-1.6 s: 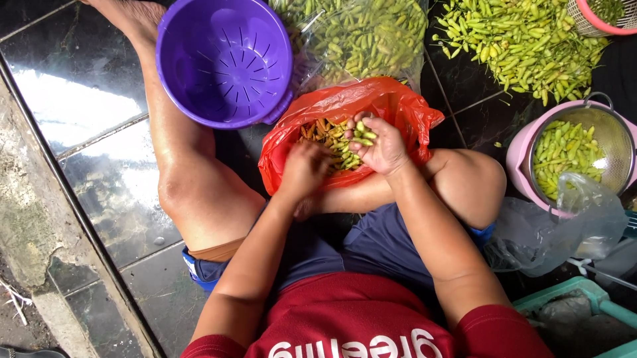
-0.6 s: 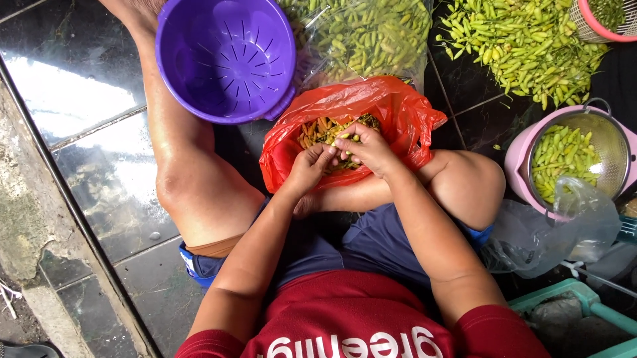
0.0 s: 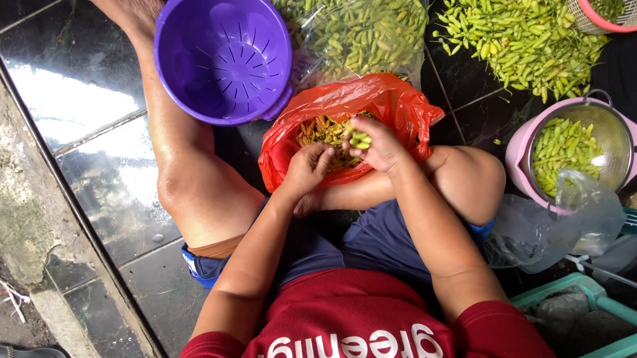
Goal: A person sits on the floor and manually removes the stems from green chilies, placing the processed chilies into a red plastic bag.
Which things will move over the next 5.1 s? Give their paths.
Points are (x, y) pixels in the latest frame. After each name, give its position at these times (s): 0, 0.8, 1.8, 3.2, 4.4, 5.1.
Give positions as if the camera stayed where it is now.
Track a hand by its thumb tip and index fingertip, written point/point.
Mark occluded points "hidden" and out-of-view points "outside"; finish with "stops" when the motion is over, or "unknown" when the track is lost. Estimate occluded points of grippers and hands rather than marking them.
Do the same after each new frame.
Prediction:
handful of green chilies: (359, 140) (349, 144) (365, 132) (343, 142) (232, 67) (232, 67)
left hand: (332, 151)/(334, 160) (339, 152)/(336, 151) (321, 138)/(321, 138) (317, 132)/(320, 141) (308, 132)/(303, 135) (328, 147)/(325, 143)
right hand: (352, 120)/(351, 126) (341, 137)/(342, 136) (365, 107)/(362, 112) (330, 136)/(330, 131) (370, 114)/(386, 111) (354, 164)/(351, 158)

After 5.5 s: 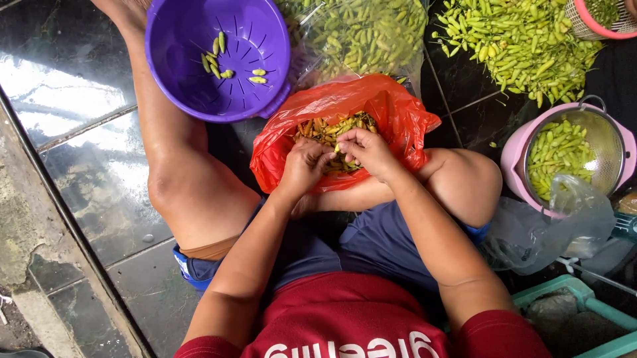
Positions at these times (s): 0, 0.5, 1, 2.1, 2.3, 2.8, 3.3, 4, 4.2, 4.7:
handful of green chilies: (340, 147) (340, 150) (363, 126) (341, 147) (342, 147) (354, 131) hidden hidden hidden (363, 145)
left hand: (337, 155)/(330, 158) (338, 155)/(334, 157) (319, 144)/(317, 136) (326, 147)/(325, 150) (326, 145)/(326, 150) (309, 133)/(312, 139) (322, 147)/(322, 142) (318, 143)/(318, 147) (319, 140)/(319, 145) (311, 148)/(311, 137)
right hand: (340, 144)/(339, 140) (340, 141)/(340, 146) (367, 118)/(366, 117) (328, 157)/(335, 147) (329, 159)/(336, 151) (348, 129)/(345, 116) (336, 147)/(346, 142) (327, 150)/(328, 144) (327, 147)/(326, 141) (354, 128)/(357, 125)

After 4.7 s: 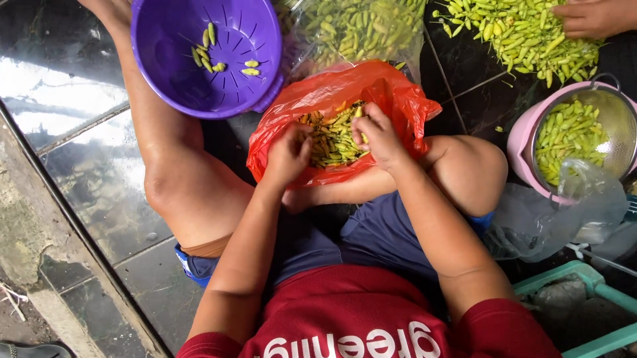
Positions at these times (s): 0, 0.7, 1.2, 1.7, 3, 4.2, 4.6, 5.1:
handful of green chilies: (363, 137) (345, 132) (344, 141) (356, 131) (357, 127) (343, 134) (353, 129) (356, 131)
left hand: (311, 143)/(310, 131) (331, 141)/(328, 142) (329, 143)/(330, 143) (322, 142)/(328, 136) (318, 137)/(315, 119) (333, 146)/(333, 152) (325, 139)/(328, 143) (315, 145)/(311, 138)
right hand: (353, 120)/(356, 117) (337, 134)/(335, 130) (338, 137)/(335, 135) (358, 112)/(351, 113) (345, 130)/(343, 124) (337, 132)/(337, 129) (350, 112)/(345, 117) (353, 110)/(351, 111)

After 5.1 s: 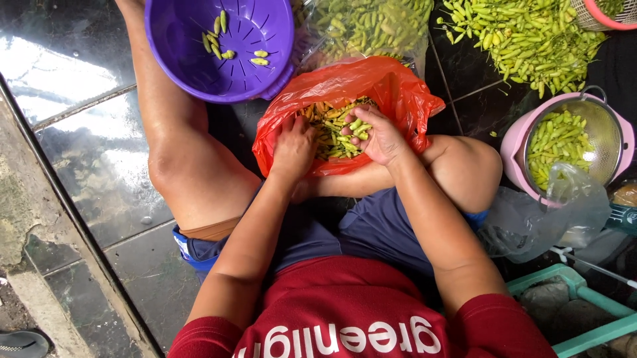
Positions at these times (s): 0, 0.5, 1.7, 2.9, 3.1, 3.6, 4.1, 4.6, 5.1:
handful of green chilies: (359, 129) (348, 134) (341, 143) (363, 124) (363, 126) (344, 134) (345, 130) (347, 134) (361, 124)
left hand: (315, 141)/(312, 133) (331, 135)/(329, 136) (324, 126)/(322, 128) (300, 120)/(304, 116) (311, 137)/(297, 117) (329, 139)/(323, 119) (323, 123)/(323, 124) (332, 131)/(333, 133) (316, 134)/(313, 131)
right hand: (358, 108)/(356, 109) (336, 130)/(334, 124) (332, 126)/(334, 129) (369, 106)/(364, 109) (368, 100)/(363, 116) (333, 126)/(335, 121) (337, 125)/(336, 120) (347, 113)/(340, 123) (371, 97)/(356, 105)

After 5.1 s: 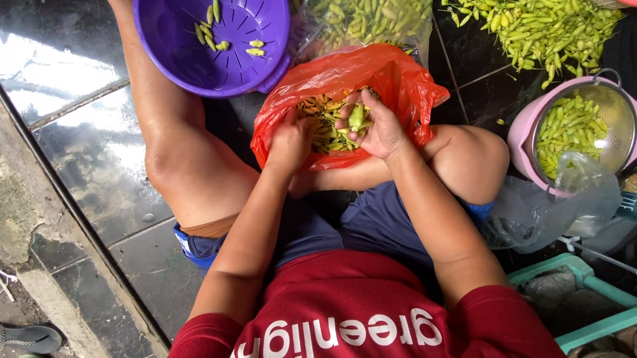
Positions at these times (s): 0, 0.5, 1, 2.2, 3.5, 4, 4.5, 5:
handful of green chilies: (358, 118) (351, 135) (345, 129) (349, 133) (360, 122) (345, 137) (339, 136) (359, 120)
left hand: (314, 130)/(311, 126) (328, 130)/(323, 124) (334, 131)/(331, 141) (309, 126)/(309, 126) (300, 121)/(300, 118) (312, 121)/(312, 115) (314, 123)/(314, 125) (300, 121)/(296, 120)
right hand: (368, 90)/(353, 99) (342, 113)/(341, 111) (340, 111)/(339, 114) (339, 117)/(339, 112) (364, 92)/(358, 107) (331, 124)/(335, 118) (328, 127)/(327, 117) (361, 94)/(355, 103)

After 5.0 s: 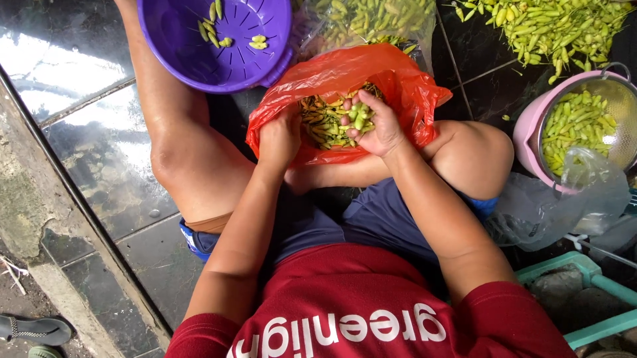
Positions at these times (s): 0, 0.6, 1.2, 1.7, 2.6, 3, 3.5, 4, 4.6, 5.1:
handful of green chilies: (359, 116) (345, 134) (341, 131) (350, 127) (344, 133) (347, 137) (362, 116) (354, 124) (348, 130) (349, 136)
left hand: (301, 119)/(298, 117) (313, 134)/(306, 127) (325, 133)/(324, 138) (324, 122)/(321, 122) (328, 130)/(323, 134) (333, 130)/(324, 139) (322, 124)/(320, 123) (323, 121)/(319, 117) (334, 129)/(330, 132) (334, 132)/(330, 134)
right hand: (361, 89)/(355, 99) (331, 121)/(331, 112) (331, 117)/(332, 117) (342, 100)/(340, 107) (332, 117)/(331, 118) (333, 113)/(333, 119) (360, 90)/(353, 97) (347, 99)/(343, 102) (338, 110)/(338, 113) (334, 114)/(336, 119)

